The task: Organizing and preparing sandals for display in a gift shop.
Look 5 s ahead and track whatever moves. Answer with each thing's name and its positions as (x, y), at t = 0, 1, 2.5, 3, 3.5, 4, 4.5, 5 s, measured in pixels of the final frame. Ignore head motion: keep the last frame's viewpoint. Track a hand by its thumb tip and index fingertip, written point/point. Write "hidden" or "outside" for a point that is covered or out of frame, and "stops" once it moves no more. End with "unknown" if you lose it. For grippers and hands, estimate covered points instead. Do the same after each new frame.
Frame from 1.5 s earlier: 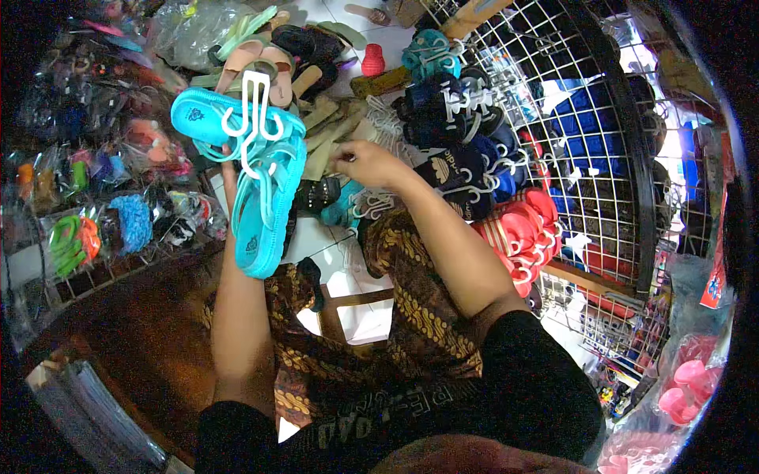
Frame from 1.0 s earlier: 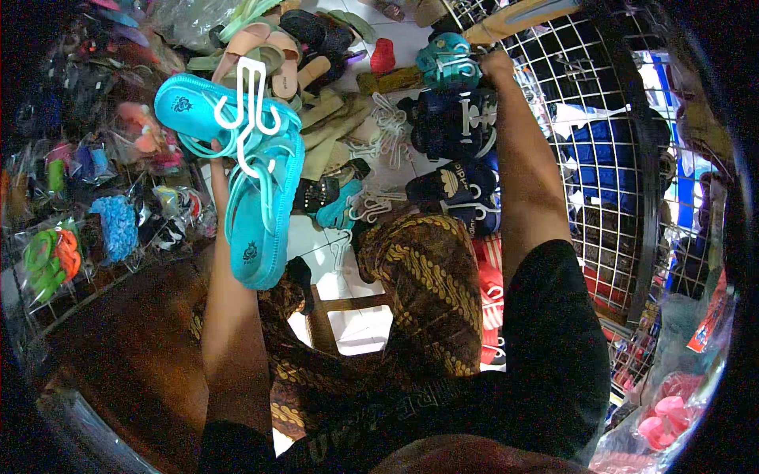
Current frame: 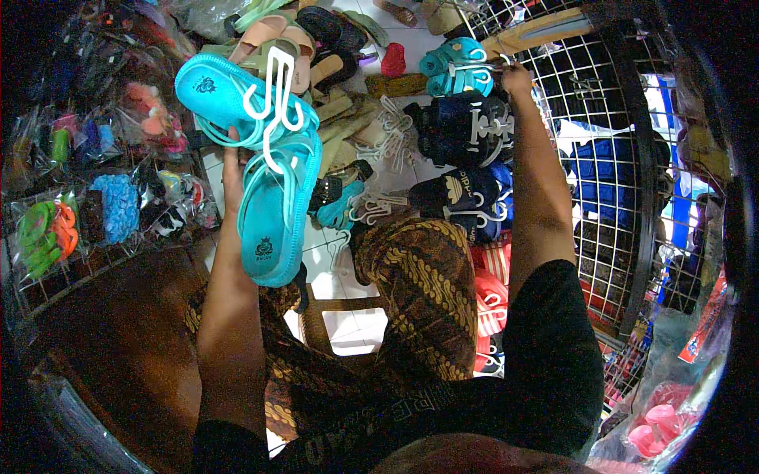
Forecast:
turquoise daisy sandal: (230, 102) (231, 102) (267, 96) stops
turquoise daisy sandal: (276, 213) (274, 215) (305, 220) stops
white plastic sandal hanger: (276, 103) (274, 105) (314, 107) (316, 107) stops
bunch of turquoise sandals on hangers: (458, 69) (462, 71) (454, 66) (450, 67) (443, 59) (440, 63) (441, 57) (432, 65)
left hand: (229, 128)/(265, 112) (226, 131)/(264, 119) (261, 126)/(290, 120) unknown
right hand: (497, 65)/(507, 63) (411, 88)/(415, 87) (424, 57)/(435, 57) (400, 57)/(409, 54) (390, 70)/(409, 58) (423, 71)/(423, 66) (426, 70)/(428, 67) (418, 74)/(433, 77)

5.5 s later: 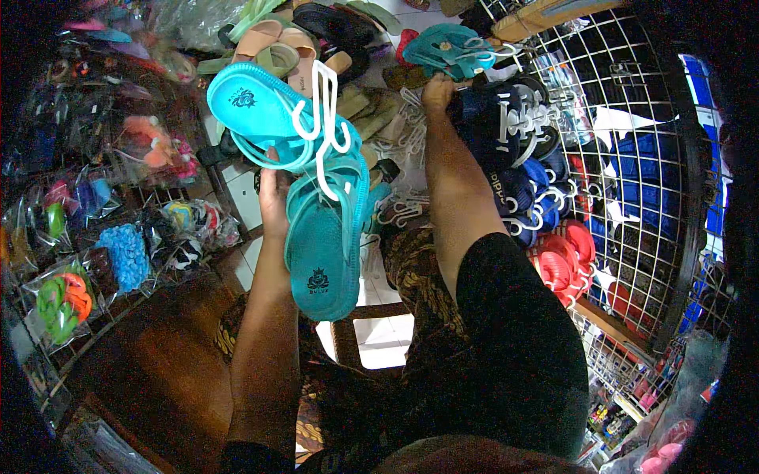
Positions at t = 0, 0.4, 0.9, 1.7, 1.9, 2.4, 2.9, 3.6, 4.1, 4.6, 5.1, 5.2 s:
turquoise daisy sandal: (264, 115) (265, 115) (257, 114) (219, 171) (250, 187) (289, 305) (363, 358) (418, 392) (399, 405) (423, 388) (416, 407) (419, 410)
turquoise daisy sandal: (325, 244) (325, 246) (322, 235) (299, 263) (329, 284) (367, 365) (371, 411) (369, 427) (349, 454) (356, 452) (362, 449) (364, 449)
white plastic sandal hanger: (324, 122) (323, 123) (316, 118) (292, 147) (319, 205) (452, 334) (485, 371) (438, 373) (429, 391) hidden hidden hidden
bunch of turquoise sandals on hangers: (449, 51) (454, 54) (472, 60) stops
left hand: (267, 149)/(285, 134) (266, 152)/(276, 139) (263, 146)/(281, 134) (246, 188)/(271, 151) (268, 218)/(300, 189) (313, 338)/(311, 303) (357, 389)/(342, 352) (348, 425)/(335, 381) (332, 459)/(342, 411) (353, 448)/(358, 419) (375, 442)/(382, 414) (379, 442)/(385, 413)
right hand: (428, 72)/(440, 71) (435, 70)/(451, 70) (402, 89)/(422, 92) (295, 210)/(302, 153) (320, 283)/(334, 211) (432, 364)/(427, 353) (478, 388)/(448, 380) (471, 376)/(461, 387) (431, 396)/(435, 406) (436, 380)/(400, 383) (413, 398)/(386, 402) (413, 398)/(388, 407)

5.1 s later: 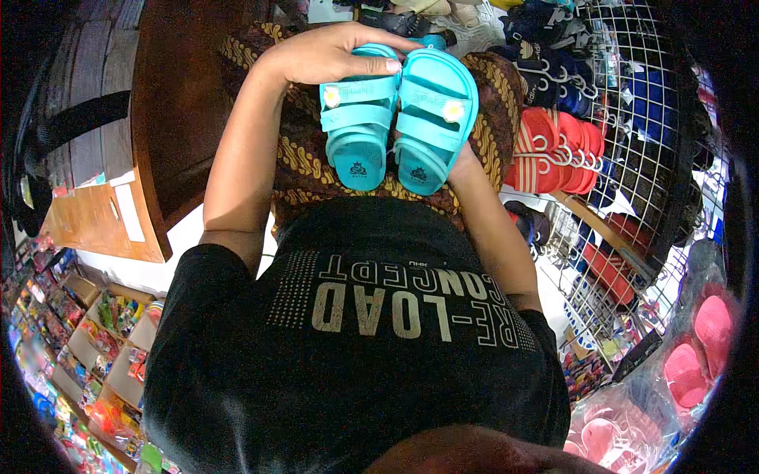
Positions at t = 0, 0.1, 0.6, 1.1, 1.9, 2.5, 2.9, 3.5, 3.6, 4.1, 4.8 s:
turquoise daisy sandal: (434, 118) (437, 120) (431, 123) (426, 116) (428, 119) (434, 119) (447, 112) (441, 111) (442, 113) (447, 122) (452, 129)
turquoise daisy sandal: (358, 118) (361, 120) (356, 125) (353, 124) (355, 126) (359, 125) (368, 133) (362, 125) (361, 127) (361, 125) (366, 129)
white plastic sandal hanger: hidden hidden (477, 56) (518, 69) (439, 115) (428, 99) (505, 37) (533, 81) (519, 86) (430, 111) (424, 131)
left hand: (402, 67)/(422, 52) (405, 72)/(425, 53) (416, 79)/(410, 73) (405, 70)/(390, 65) (408, 71)/(389, 69) (414, 74)/(392, 69) (417, 78)/(399, 67) (420, 77)/(398, 67) (418, 76)/(398, 68) (418, 74)/(402, 72) (429, 83)/(422, 78)
right hand: (440, 97)/(407, 93) (440, 95)/(410, 91) (457, 95)/(449, 89) (539, 107)/(533, 105) (477, 127)/(470, 119) (470, 93)/(474, 83) (558, 76)/(550, 66) (576, 82)/(570, 78) (568, 73)/(557, 74) (484, 68)/(471, 80) (467, 89)/(469, 80)

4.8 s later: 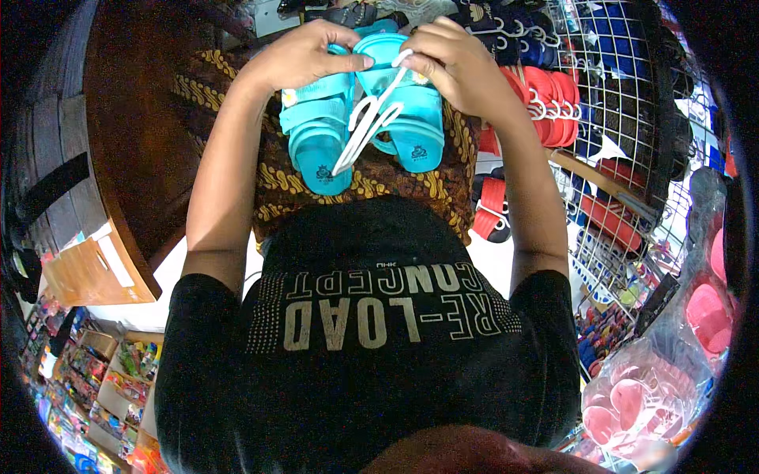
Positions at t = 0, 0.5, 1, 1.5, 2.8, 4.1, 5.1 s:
turquoise daisy sandal: (407, 107) (408, 108) (433, 119) (424, 124) (404, 139) (404, 144) (405, 107)
turquoise daisy sandal: (319, 128) (322, 128) (334, 130) (328, 118) (317, 124) (316, 115) (320, 89)
white plastic sandal hanger: (374, 116) (388, 113) (395, 81) (401, 91) (366, 116) (362, 126) (372, 83)
left hand: (370, 67)/(365, 63) (375, 70)/(370, 66) (384, 80)/(392, 67) (337, 63)/(335, 50) (323, 143)/(313, 71) (329, 103)/(306, 67) (342, 98)/(333, 48)
right hand: (407, 62)/(408, 53) (419, 63)/(422, 55) (399, 13)/(412, 16) (420, 25)/(420, 28) (371, 47)/(375, 45) (353, 53)/(363, 56) outside

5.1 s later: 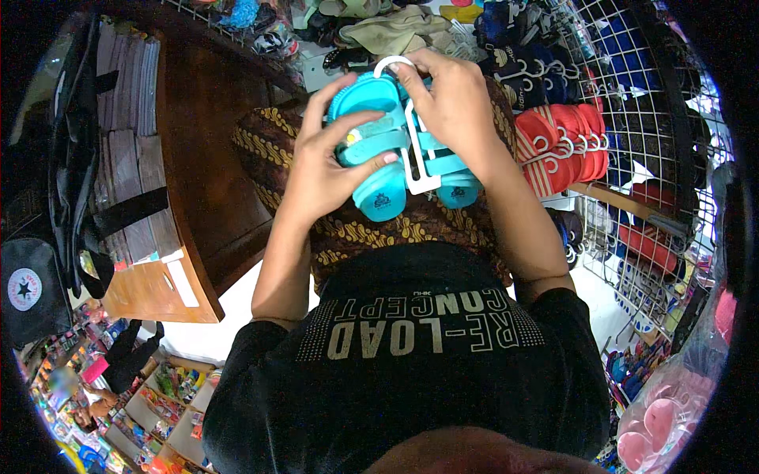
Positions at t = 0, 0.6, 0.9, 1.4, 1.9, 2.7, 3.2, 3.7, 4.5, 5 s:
turquoise daisy sandal: (446, 160) (409, 31) (432, 53) (461, 17) (480, 7) (481, 1) (478, 1) (479, 4) (492, 1) hidden
turquoise daisy sandal: (370, 147) (360, 22) (402, 28) outside outside outside outside outside outside hidden
white plastic sandal hanger: (415, 140) (391, 19) (416, 31) outside outside outside outside outside outside hidden
left hand: (389, 157)/(379, 115) (333, 44)/(324, 30) (400, 34)/(395, 36) (434, 45)/(425, 44) (429, 59)/(420, 55) (423, 65)/(414, 61) (422, 65)/(411, 62) (424, 67)/(414, 62) (418, 57)/(407, 54) outside
right hand: (400, 66)/(409, 63) (402, 3)/outside (417, 8)/(422, 9) outside outside outside outside outside outside (427, 26)/(434, 34)

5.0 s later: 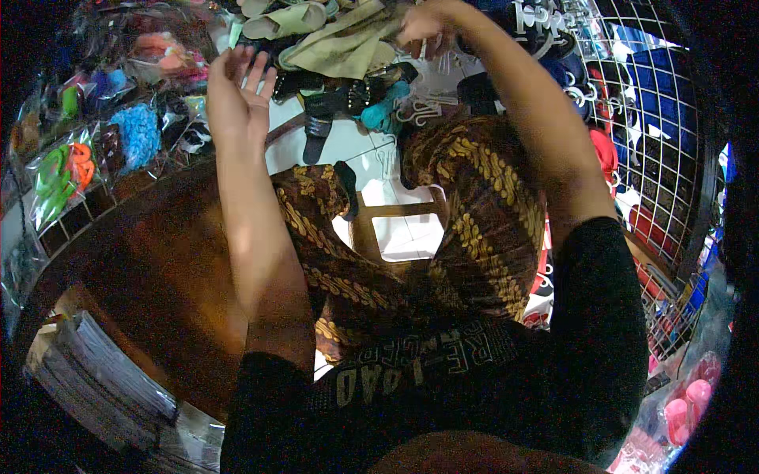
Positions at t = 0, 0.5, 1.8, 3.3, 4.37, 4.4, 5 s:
turquoise daisy sandal: (383, 107) (387, 101) (308, 94) (280, 95) (357, 245) (368, 261) (287, 265)
turquoise daisy sandal: (394, 122) hidden hidden hidden (438, 183) (440, 200) (320, 193)
left hand: (226, 52)/(237, 52) (231, 54)/(244, 52) (253, 67)/(299, 51) (226, 91)/(265, 68) (271, 195)/(338, 170) (289, 210)/(359, 188) (208, 229)/(259, 179)
right hand: (402, 44)/(410, 48) (365, 129)/(365, 121) (524, 386)/(459, 373) (371, 130)/(374, 126) (456, 187)/(470, 166) (453, 211)/(470, 187) (548, 253)/(514, 183)

